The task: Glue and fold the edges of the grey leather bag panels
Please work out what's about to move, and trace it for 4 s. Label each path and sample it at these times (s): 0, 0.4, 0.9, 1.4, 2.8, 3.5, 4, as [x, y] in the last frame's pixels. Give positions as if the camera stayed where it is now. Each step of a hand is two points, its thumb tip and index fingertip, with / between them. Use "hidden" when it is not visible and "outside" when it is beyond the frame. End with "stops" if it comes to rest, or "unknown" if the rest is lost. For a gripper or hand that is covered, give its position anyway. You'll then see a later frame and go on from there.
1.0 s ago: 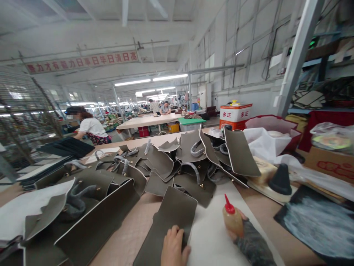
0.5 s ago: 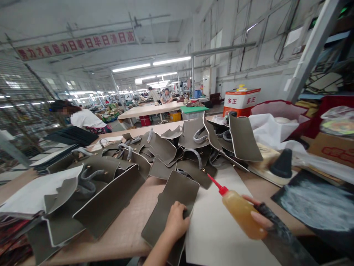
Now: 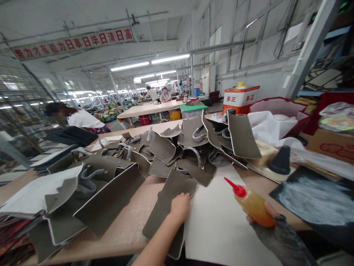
glue squeeze bottle with red nozzle: [235, 210] [231, 210] [233, 207] [225, 201] [228, 223] [230, 249] hidden
grey leather bag panel: [170, 211] [175, 220] [176, 221] stops
left hand: [188, 203]/[191, 201] [192, 202]/[195, 204] [193, 201]/[195, 205] [194, 201]/[196, 205] [196, 202]/[197, 205] [196, 203]/[197, 205] [195, 213]/[201, 212]

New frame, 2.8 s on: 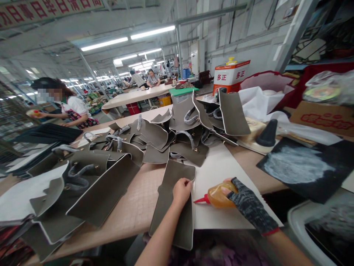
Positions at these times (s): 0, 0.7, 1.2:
glue squeeze bottle with red nozzle: [220, 196] [222, 217] hidden
left hand: [190, 183]/[191, 184] [191, 183]/[191, 184] [190, 192]/[196, 190]
right hand: [226, 187]/[226, 184] [227, 205]/[226, 201] unknown

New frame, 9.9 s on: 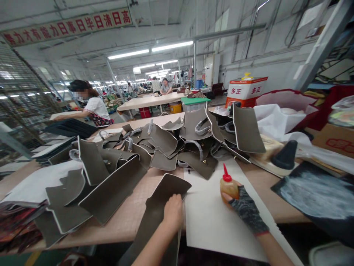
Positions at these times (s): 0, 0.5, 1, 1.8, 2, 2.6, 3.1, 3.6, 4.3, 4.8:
glue squeeze bottle with red nozzle: [229, 188] [247, 197] [230, 192] [211, 187] [211, 185] [211, 190] [211, 206] [212, 215] [213, 210] [215, 212]
grey leather bag panel: [160, 218] [158, 208] [165, 214] [165, 211] [166, 211] [165, 210] [165, 211] [166, 209] [168, 205] [169, 205]
left hand: [175, 205]/[179, 198] [178, 198]/[183, 190] [185, 189]/[187, 192] [183, 193]/[188, 194] [183, 193]/[186, 193] [184, 194]/[186, 192] [183, 194]/[186, 193] [184, 193]/[186, 194] [185, 183]/[185, 185] [185, 183]/[185, 185]
right hand: [227, 193]/[230, 183] [255, 199]/[246, 194] unknown

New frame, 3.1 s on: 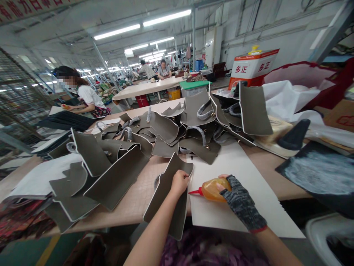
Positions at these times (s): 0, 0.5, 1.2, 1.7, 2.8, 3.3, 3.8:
glue squeeze bottle with red nozzle: [215, 189] [216, 198] [218, 193] [219, 195] [239, 193] [247, 176] [240, 178]
left hand: [187, 179]/[189, 178] [187, 178]/[190, 179] [188, 169]/[187, 171] [188, 169]/[188, 171] [188, 173]/[190, 175] [182, 184]/[186, 179] [161, 187]/[163, 187]
right hand: [220, 184]/[221, 178] [222, 192]/[222, 186] [224, 188]/[225, 183] [225, 190]/[225, 184] [247, 190]/[241, 187] [249, 182]/[242, 177] [238, 188]/[244, 180]

